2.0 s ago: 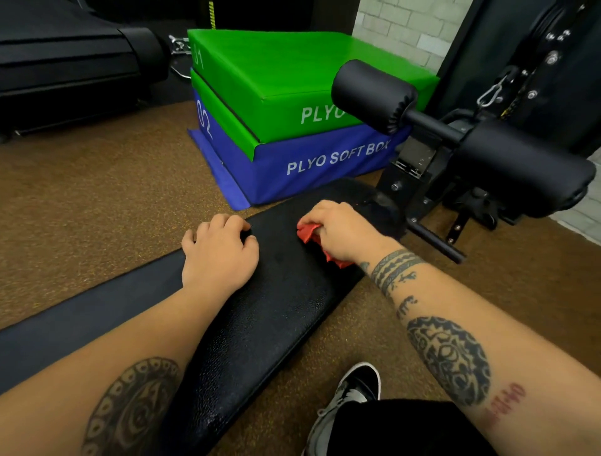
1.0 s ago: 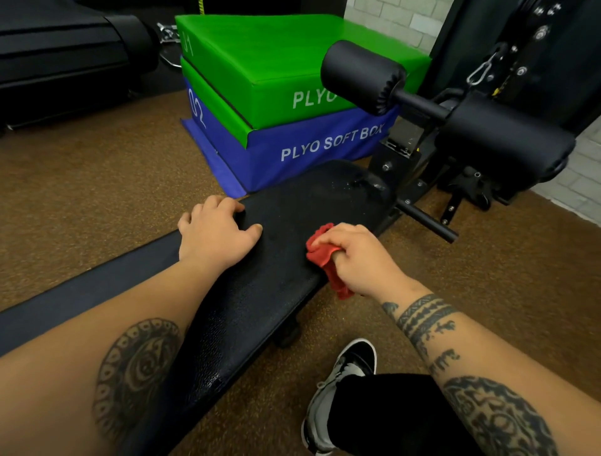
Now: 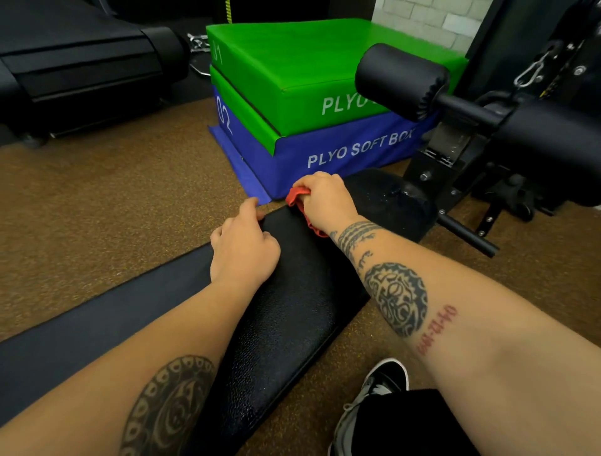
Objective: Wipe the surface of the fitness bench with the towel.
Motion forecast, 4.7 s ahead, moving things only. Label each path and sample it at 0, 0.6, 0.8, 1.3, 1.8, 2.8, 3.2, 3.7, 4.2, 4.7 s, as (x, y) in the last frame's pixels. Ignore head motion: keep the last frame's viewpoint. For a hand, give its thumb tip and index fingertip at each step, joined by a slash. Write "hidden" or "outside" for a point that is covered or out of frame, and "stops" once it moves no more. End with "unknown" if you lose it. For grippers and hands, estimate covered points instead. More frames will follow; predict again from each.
red towel: (300, 201) (315, 307) (331, 334) (386, 294) (383, 272) (389, 242) (433, 198) (389, 233) (399, 212) (421, 186)
left hand: (260, 234)/(256, 199) (262, 230)/(270, 210) (276, 247)/(285, 230) (381, 270)/(376, 255) (369, 223)/(363, 220) (378, 200)/(392, 213) (392, 159)/(420, 199) (323, 221)/(319, 209) stops
right hand: (308, 194)/(293, 189) (325, 300)/(300, 307) (342, 325)/(310, 333) (394, 245)/(378, 238) (426, 231)/(389, 235) (428, 208)/(409, 193) (435, 198)/(435, 170) (389, 232)/(392, 220) (398, 216)/(399, 204) (422, 185)/(425, 181)

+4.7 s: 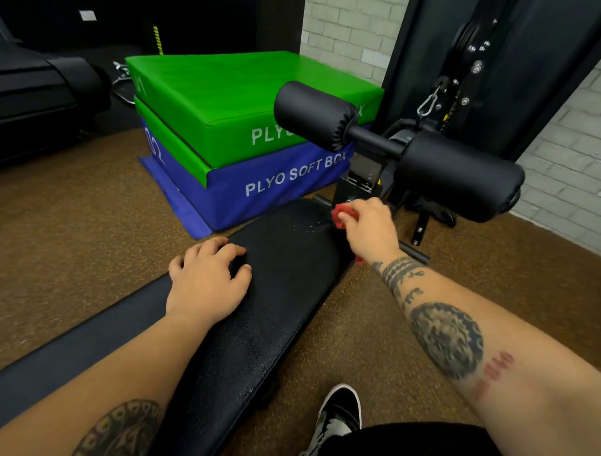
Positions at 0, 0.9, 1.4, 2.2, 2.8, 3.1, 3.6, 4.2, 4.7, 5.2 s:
red towel: (343, 214) (321, 218) (294, 232) (280, 217) (331, 192) (341, 210) (328, 256) (263, 319) (137, 452) (162, 393)
left hand: (247, 264)/(243, 250) (246, 264)/(242, 249) (246, 263)/(243, 249) (246, 263)/(242, 250) (247, 262)/(244, 248) (248, 264)/(243, 250) (229, 298)/(238, 280) (117, 375)/(131, 350) (65, 427)/(86, 387) outside
right hand: (343, 214)/(346, 209) (321, 222)/(326, 217) (297, 236)/(302, 230) (281, 222)/(287, 215) (329, 193)/(338, 190) (338, 211)/(348, 209) (325, 263)/(333, 260) (261, 328)/(271, 325) outside (151, 393)/(170, 389)

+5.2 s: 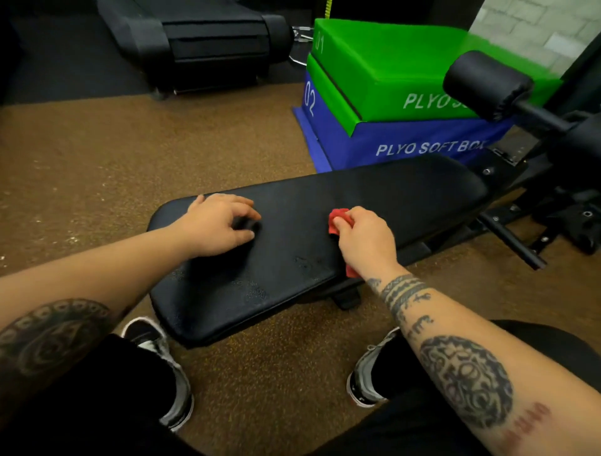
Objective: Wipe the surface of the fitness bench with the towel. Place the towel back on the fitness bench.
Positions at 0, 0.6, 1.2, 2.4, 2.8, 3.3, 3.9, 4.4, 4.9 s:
red towel: (340, 222) (229, 281) (336, 212) (306, 190) (350, 158) (385, 112) outside outside outside
left hand: (253, 234)/(261, 219) (230, 226)/(244, 220) (205, 211)/(212, 199) (297, 156)/(303, 153) (345, 120)/(361, 119) (389, 100)/(397, 96) outside outside outside
right hand: (337, 217)/(342, 224) (222, 292)/(235, 288) (332, 193)/(340, 189) (311, 178)/(312, 148) (384, 127)/(383, 112) (392, 114)/(390, 126) outside/(572, 70) outside outside

